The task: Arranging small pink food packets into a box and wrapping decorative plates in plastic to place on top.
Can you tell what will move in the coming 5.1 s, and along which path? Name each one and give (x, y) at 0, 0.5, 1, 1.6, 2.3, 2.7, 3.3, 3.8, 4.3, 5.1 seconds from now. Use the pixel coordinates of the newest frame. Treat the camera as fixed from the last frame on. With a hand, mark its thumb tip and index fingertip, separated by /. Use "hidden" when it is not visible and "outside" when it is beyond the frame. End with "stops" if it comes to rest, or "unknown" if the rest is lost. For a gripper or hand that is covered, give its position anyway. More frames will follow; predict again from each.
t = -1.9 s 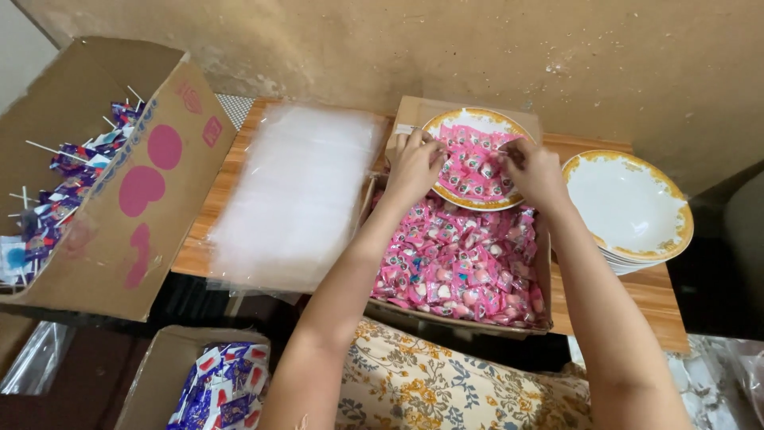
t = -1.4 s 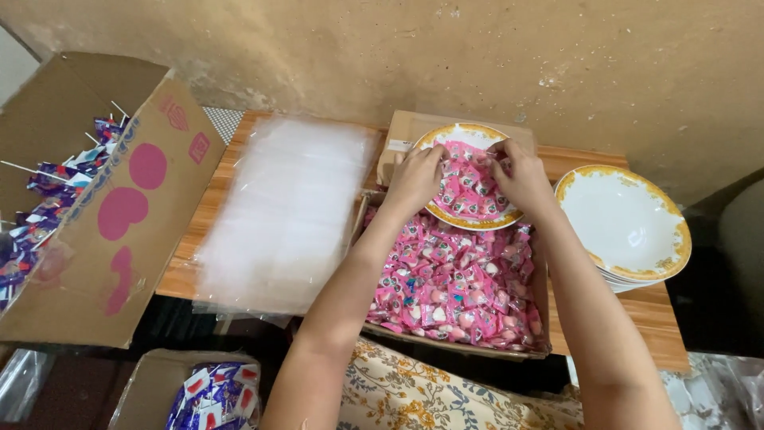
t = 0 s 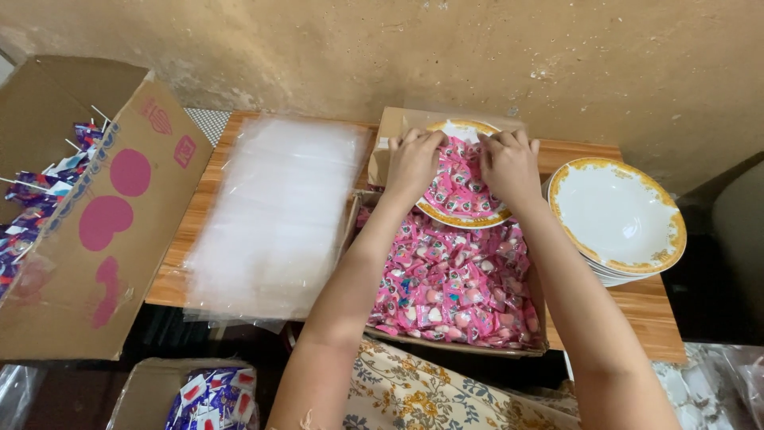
small pink candy packet: (446, 145) (465, 147) (464, 150) hidden hidden hidden hidden hidden hidden hidden
small pink candy packet: hidden hidden hidden hidden hidden (415, 267) (411, 244) (412, 245) (418, 257) (420, 254)
small pink candy packet: hidden hidden hidden hidden hidden (459, 274) (484, 262) (478, 265) (473, 271) (480, 264)
left hand: (437, 150)/(445, 147) (454, 161)/(468, 147) (458, 161)/(462, 159) (408, 187)/(414, 190) (384, 315)/(402, 281) (410, 290)/(419, 259) (411, 265)/(414, 240) (412, 265)/(418, 235) (414, 280)/(418, 251) (414, 275)/(423, 265)
right hand: (486, 153)/(480, 141) (493, 156)/(485, 135) (484, 165)/(478, 150) (511, 189)/(498, 177) (463, 334)/(457, 283) (467, 291)/(453, 273) (475, 279)/(476, 267) (475, 279)/(473, 260) (479, 287)/(470, 269) (481, 287)/(476, 262)

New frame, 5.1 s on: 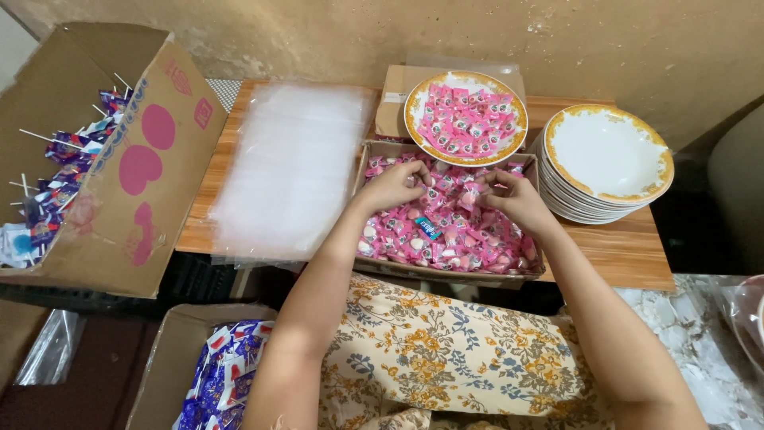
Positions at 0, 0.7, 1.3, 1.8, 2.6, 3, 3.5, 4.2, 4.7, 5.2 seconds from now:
small pink candy packet: (426, 180) (422, 154) (428, 153) (430, 142) (422, 111) (432, 103) (426, 109) hidden hidden hidden
small pink candy packet: (481, 185) (486, 178) (486, 167) (482, 165) (473, 133) (460, 101) (469, 111) hidden hidden hidden
left hand: (421, 199)/(429, 190) (414, 153)/(427, 154) (425, 162)/(434, 152) (421, 157)/(431, 134) (412, 116)/(424, 107) (426, 111)/(433, 100) (414, 116)/(425, 109) (402, 213)/(415, 208) (417, 212)/(418, 204) (418, 182)/(425, 175)
right hand: (482, 206)/(477, 185) (495, 183)/(488, 175) (496, 178)/(495, 167) (490, 177)/(486, 173) (476, 145)/(476, 140) (466, 108)/(463, 102) (478, 116)/(470, 109) (492, 246)/(479, 216) (470, 225)/(463, 212) (472, 199)/(475, 194)

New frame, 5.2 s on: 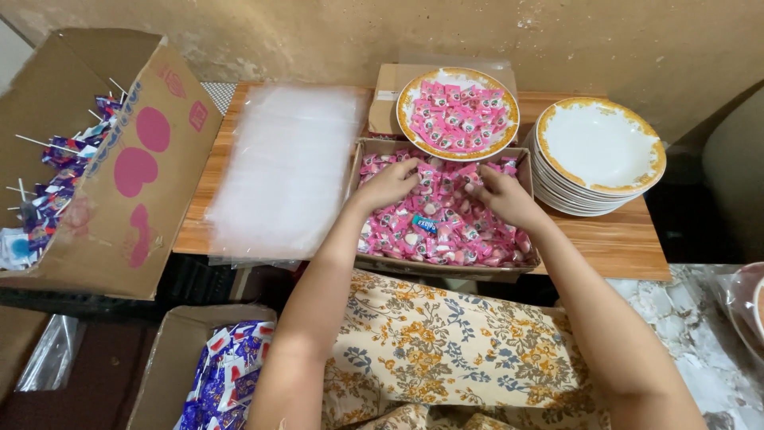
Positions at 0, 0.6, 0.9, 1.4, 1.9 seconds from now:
small pink candy packet: (423, 171) (422, 140) (422, 143) (440, 131) (471, 125)
small pink candy packet: (472, 174) (467, 170) (482, 163) (508, 139) (513, 133)
left hand: (413, 178)/(420, 170) (416, 158)/(414, 131) (422, 152)/(424, 136) (439, 144)/(442, 126) (463, 133)/(475, 115)
right hand: (468, 193)/(470, 188) (474, 189)/(469, 174) (477, 174)/(482, 158) (504, 150)/(511, 136) (520, 135)/(521, 131)

